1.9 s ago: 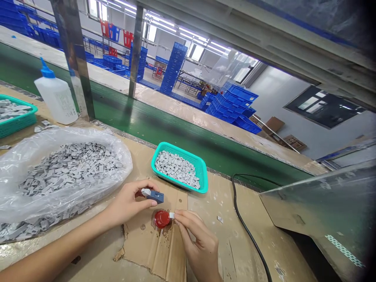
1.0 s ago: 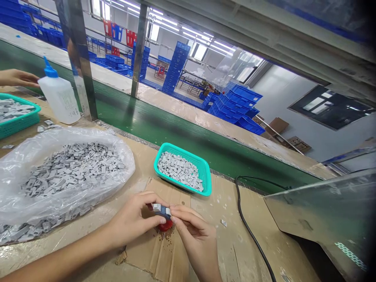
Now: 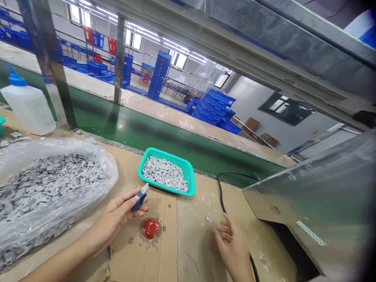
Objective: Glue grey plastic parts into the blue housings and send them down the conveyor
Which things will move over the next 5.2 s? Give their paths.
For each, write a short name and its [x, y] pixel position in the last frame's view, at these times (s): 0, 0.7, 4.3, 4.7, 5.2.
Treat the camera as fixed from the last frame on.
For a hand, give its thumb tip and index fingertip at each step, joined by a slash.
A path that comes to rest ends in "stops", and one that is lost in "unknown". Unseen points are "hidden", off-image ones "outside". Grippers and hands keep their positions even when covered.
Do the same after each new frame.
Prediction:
blue housing with white tip: [140, 198] [141, 200] [92, 124] stops
right hand: [217, 226]/[224, 214] [207, 212]/[212, 203] unknown

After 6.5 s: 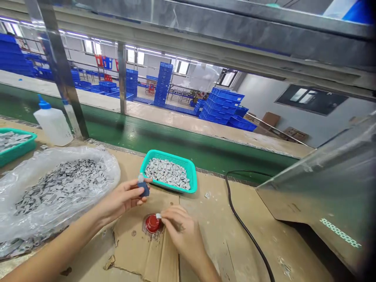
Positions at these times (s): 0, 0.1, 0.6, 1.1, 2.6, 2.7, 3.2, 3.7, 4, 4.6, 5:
blue housing with white tip: [143, 186] [137, 187] [135, 188] [135, 188] [134, 198] [134, 198] [128, 181] [125, 175] [125, 173] [131, 176] [144, 142]
small grey plastic part: [159, 215] [156, 217] [155, 217] [156, 214] [149, 209] [149, 210] [140, 198] hidden hidden hidden hidden
left hand: [147, 188]/[152, 181] [140, 190]/[144, 183] [138, 191]/[141, 184] [140, 193]/[141, 187] [147, 214]/[149, 211] [147, 214]/[149, 212] [139, 193]/[144, 184] [132, 187]/[141, 176] [130, 184]/[140, 177] [131, 182]/[138, 173] [142, 147]/[140, 146]
right hand: [166, 215]/[160, 216] [162, 218]/[155, 220] [162, 218]/[153, 219] [164, 217]/[154, 214] [157, 213]/[150, 211] [157, 214]/[149, 211] [154, 222]/[149, 202] [173, 207]/[169, 197] [179, 202]/[174, 197] [173, 176]/[174, 176] [182, 182]/[175, 178]

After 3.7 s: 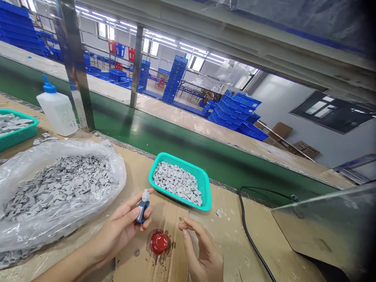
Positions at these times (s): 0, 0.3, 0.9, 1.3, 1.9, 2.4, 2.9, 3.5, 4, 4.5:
blue housing with white tip: [143, 208] [144, 204] [157, 213] [167, 153] [155, 143] [167, 141] stops
blue housing with white tip: [294, 198] [294, 198] [294, 198] [294, 198] [294, 198] [294, 198] [294, 198] [294, 198] [294, 198] [260, 182]
small grey plastic part: hidden hidden hidden hidden hidden hidden hidden [198, 184] [225, 206] [239, 220]
left hand: [141, 205]/[151, 188] [139, 200]/[151, 190] [141, 197]/[148, 184] [155, 153]/[152, 149] [149, 149]/[149, 140] [183, 180]/[190, 173] [183, 172]/[186, 168] [183, 173]/[187, 172] [183, 163]/[180, 166] [247, 185]/[244, 180]
right hand: [186, 232]/[183, 220] [194, 228]/[189, 220] [184, 187]/[184, 187] [193, 195]/[185, 190] [197, 191]/[189, 189] [198, 184]/[196, 185] [198, 190]/[192, 186] [198, 188]/[196, 179] [226, 205]/[226, 203] [241, 224]/[238, 217]

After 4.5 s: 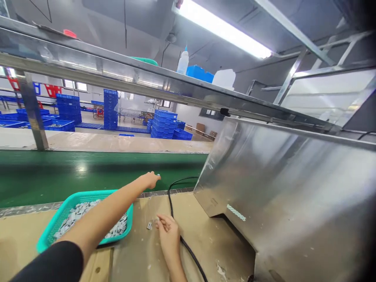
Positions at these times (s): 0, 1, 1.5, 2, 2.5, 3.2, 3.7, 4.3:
blue housing with white tip: [158, 177] hidden outside outside outside outside outside outside
small grey plastic part: [157, 219] [111, 239] outside outside outside outside outside outside
left hand: [161, 182]/[160, 179] outside/[28, 255] outside/[14, 279] outside outside outside outside outside
right hand: [158, 221]/[156, 215] [108, 246]/[112, 235] outside outside outside outside outside outside

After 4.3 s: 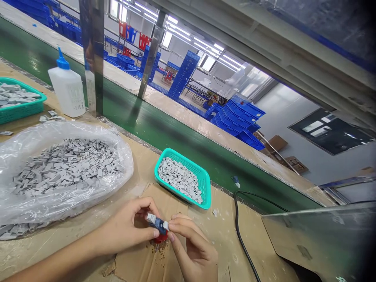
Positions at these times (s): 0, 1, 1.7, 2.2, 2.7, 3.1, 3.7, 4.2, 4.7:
blue housing with white tip: [157, 223] [163, 204] [195, 160] [216, 153] stops
blue housing with white tip: [236, 181] [236, 181] [236, 181] [236, 181] [223, 169] [247, 214] [157, 202] [153, 208] [151, 208]
small grey plastic part: hidden hidden [220, 203] [234, 243] [221, 243] [218, 248] [195, 246] [178, 236] [168, 231]
left hand: [159, 233]/[159, 225] [149, 192]/[157, 181] [169, 155]/[170, 145] [193, 150]/[200, 145] [214, 167]/[212, 164] [200, 190]/[197, 201] [151, 197]/[152, 206] [154, 210]/[153, 217] [153, 212]/[151, 221]
right hand: [171, 231]/[167, 228] [197, 190]/[190, 185] [220, 202]/[216, 201] [238, 250]/[233, 245] [223, 245]/[218, 239] [217, 246]/[215, 244] [194, 249]/[198, 248] [178, 240]/[173, 233] [175, 234]/[170, 240]

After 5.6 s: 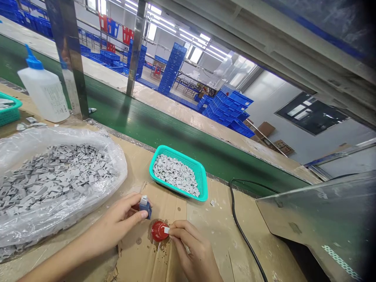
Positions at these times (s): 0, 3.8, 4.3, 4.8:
blue housing with white tip: [145, 208] [183, 128] stops
left hand: [148, 210]/[150, 214] [176, 165]/[182, 155] [178, 178]/[181, 172] [178, 172]/[183, 174]
right hand: [174, 233]/[165, 237] [208, 199]/[202, 190] [187, 183]/[184, 174] [197, 180]/[190, 176]

